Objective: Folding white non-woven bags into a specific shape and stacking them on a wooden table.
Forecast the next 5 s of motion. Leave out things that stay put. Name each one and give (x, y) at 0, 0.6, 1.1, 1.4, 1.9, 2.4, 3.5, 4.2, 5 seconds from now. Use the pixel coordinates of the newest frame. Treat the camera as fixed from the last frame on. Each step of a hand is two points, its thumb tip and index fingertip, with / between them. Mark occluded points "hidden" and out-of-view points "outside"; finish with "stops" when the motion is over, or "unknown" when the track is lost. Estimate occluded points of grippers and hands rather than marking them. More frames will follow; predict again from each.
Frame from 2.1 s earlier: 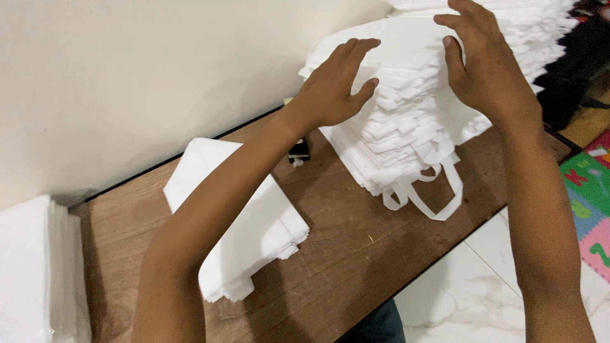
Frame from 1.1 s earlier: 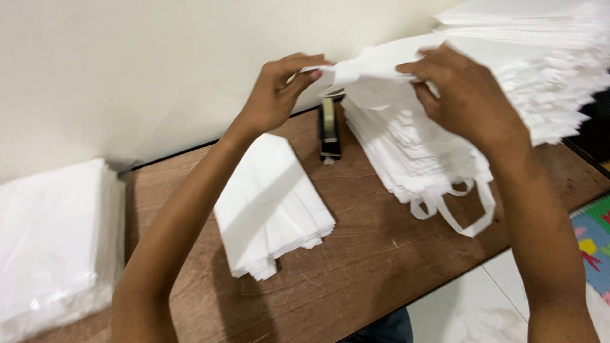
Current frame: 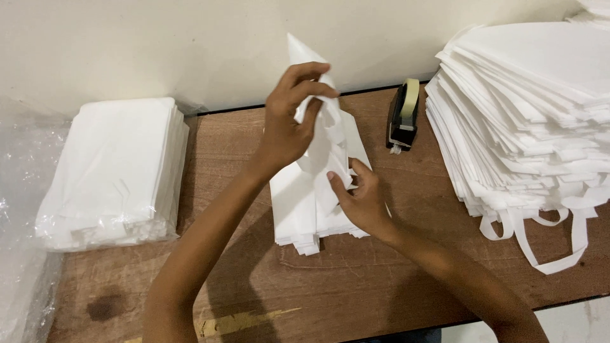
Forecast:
white non-woven bag: (322, 133) (327, 156) (317, 160) (319, 161) (319, 164) (336, 171) stops
white non-woven bag: (543, 57) (543, 57) (543, 57) (543, 57) (543, 57) (543, 57) (600, 60) (425, 63) (311, 146)
left hand: (316, 95)/(335, 94) (302, 140)/(300, 125) (276, 168)/(272, 149) (276, 168)/(265, 151) (277, 168)/(263, 152) (268, 156)/(258, 138) outside (402, 13)/(425, 9) (273, 155)/(263, 141)
right hand: (330, 173)/(329, 164) (314, 209)/(301, 233) (356, 163)/(367, 145) (355, 173)/(368, 156) (367, 166)/(370, 148) (377, 157)/(384, 138) outside (484, 59)/(481, 53) (374, 149)/(368, 160)

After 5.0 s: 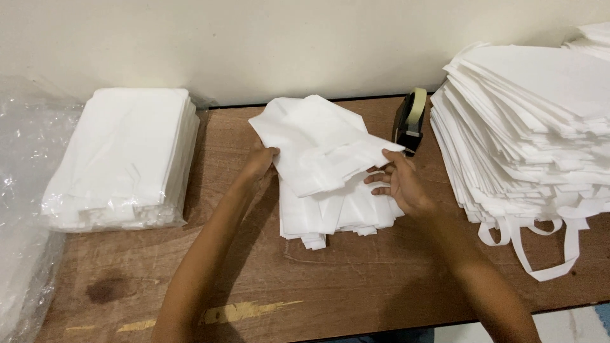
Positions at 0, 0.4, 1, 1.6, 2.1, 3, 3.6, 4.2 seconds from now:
white non-woven bag: (319, 145) (317, 167) (326, 165) (329, 166) (331, 165) (328, 160) (351, 156) (351, 156)
left hand: (283, 150)/(273, 136) (278, 159)/(266, 144) (287, 175)/(271, 160) (285, 174)/(271, 162) (287, 253)/(296, 178) (291, 237)/(287, 184) (367, 163)/(358, 121) outside
right hand: (383, 149)/(375, 160) (377, 180)/(377, 170) (377, 177)/(387, 164) (385, 176)/(387, 166) (385, 241)/(375, 176) (376, 219)/(370, 177) (420, 171)/(415, 138) outside

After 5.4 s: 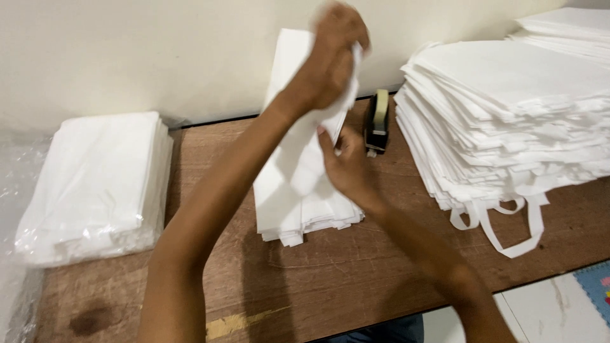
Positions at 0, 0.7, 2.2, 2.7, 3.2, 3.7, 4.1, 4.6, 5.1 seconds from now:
white non-woven bag: (310, 110) (302, 161) (327, 156) (327, 156) (327, 156) (327, 156) (327, 156) (327, 156) hidden
white non-woven bag: (500, 71) (500, 71) (500, 71) (500, 71) (506, 78) (464, 79) (341, 61) (274, 87) (296, 149)
left hand: (348, 45)/(363, 53) (356, 146)/(372, 132) (317, 115)/(318, 97) (531, 81)/(556, 42) (549, 123)/(549, 95) (472, 77)/(470, 70) (320, 14)/(322, 12) (341, 114)/(353, 118) (361, 167)/(367, 154)
right hand: (318, 129)/(315, 135) (297, 225)/(310, 245) (377, 134)/(367, 126) (603, 70)/outside (601, 113)/(602, 78) (523, 91)/(523, 85) (397, 69)/(395, 65) (278, 166)/(280, 157) (288, 184)/(285, 195)

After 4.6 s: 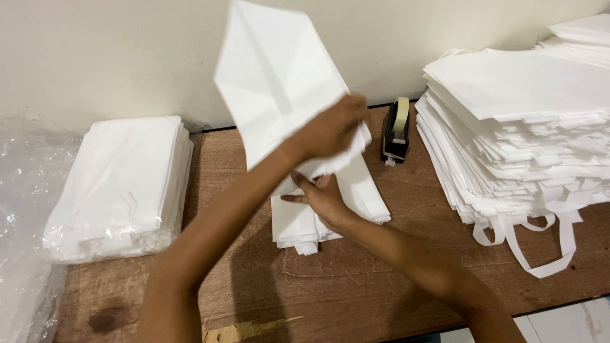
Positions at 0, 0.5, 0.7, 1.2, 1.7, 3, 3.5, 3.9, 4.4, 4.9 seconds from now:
white non-woven bag: (291, 95) (311, 157) (314, 173) (312, 168) (316, 168) (383, 141) (383, 141) (383, 141) (383, 141) hidden
white non-woven bag: (515, 84) (515, 84) (515, 84) (515, 84) (515, 84) (515, 84) (520, 89) (470, 62) (348, 123) (311, 168)
left hand: (358, 125)/(371, 128) (377, 179)/(385, 166) (321, 138)/(323, 122) (283, 177)/(263, 158) (280, 182)/(264, 159) (369, 126)/(375, 100) (472, 113)/(502, 104) (517, 17)/(546, 7) (277, 106)/(252, 80) (270, 170)/(255, 159)
right hand: (293, 175)/(295, 165) (303, 193)/(299, 204) (313, 227)/(332, 252) (343, 161)/(358, 149) (352, 153)/(361, 147) (439, 149)/(424, 135) (595, 121)/(589, 94) (548, 77)/(551, 53) (387, 149)/(374, 155) (376, 186)/(365, 202)

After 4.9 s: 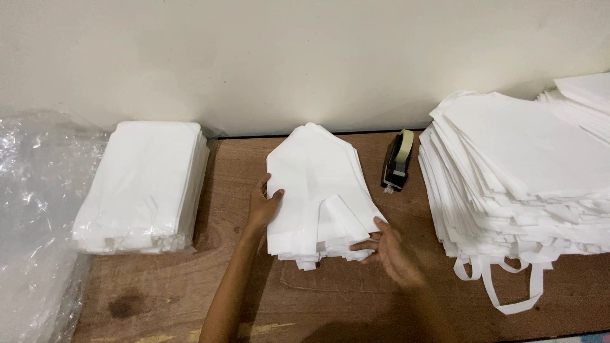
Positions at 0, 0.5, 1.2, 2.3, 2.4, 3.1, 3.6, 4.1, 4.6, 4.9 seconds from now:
white non-woven bag: (319, 191) (324, 188) (325, 188) (422, 172) (422, 172) (422, 172) (422, 172) (422, 172) hidden hidden
white non-woven bag: (524, 145) (524, 145) (524, 145) (524, 145) (524, 145) (514, 140) (391, 118) (334, 153) (327, 193) (325, 187)
left hand: (282, 189)/(269, 176) (293, 195)/(279, 175) (284, 187)/(272, 172) (518, 163)/(534, 133) (535, 173)/(547, 139) (521, 151)/(529, 158) (449, 95)/(451, 43) (301, 148)/(293, 153) (298, 176)/(279, 168) (293, 181)/(274, 166)
right hand: (376, 220)/(365, 231) (360, 193)/(375, 182) (371, 188)/(375, 181) (564, 177)/(568, 149) (578, 186)/(588, 157) (510, 188)/(537, 161) (444, 117)/(436, 111) (384, 178)/(381, 174) (374, 208)/(379, 204) (364, 181)/(374, 167)

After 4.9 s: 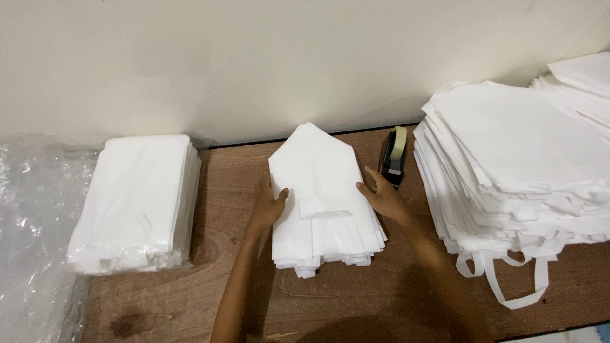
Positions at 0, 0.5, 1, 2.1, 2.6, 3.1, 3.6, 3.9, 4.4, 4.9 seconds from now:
white non-woven bag: (319, 192) (319, 193) (322, 194) (358, 191) (358, 191) (358, 191) hidden hidden hidden hidden
white non-woven bag: (519, 135) (519, 135) (519, 135) (519, 135) (515, 128) (360, 142) (329, 177) (322, 194) (324, 193) (319, 195)
left hand: (285, 189)/(266, 174) (283, 198)/(268, 181) (285, 200)/(272, 183) (536, 203)/(541, 167) (514, 144)/(527, 148) (382, 121)/(394, 128) (376, 205)/(394, 188) (312, 170)/(298, 156) (294, 172)/(275, 164) (281, 193)/(265, 180)
right hand: (358, 184)/(368, 168) (361, 171)/(363, 170) (363, 182)/(363, 177) (587, 186)/(587, 174) (523, 179)/(550, 162) (378, 164)/(376, 157) (321, 213)/(306, 216) (356, 203)/(355, 204) (362, 183)/(367, 176) (355, 193)/(366, 180)

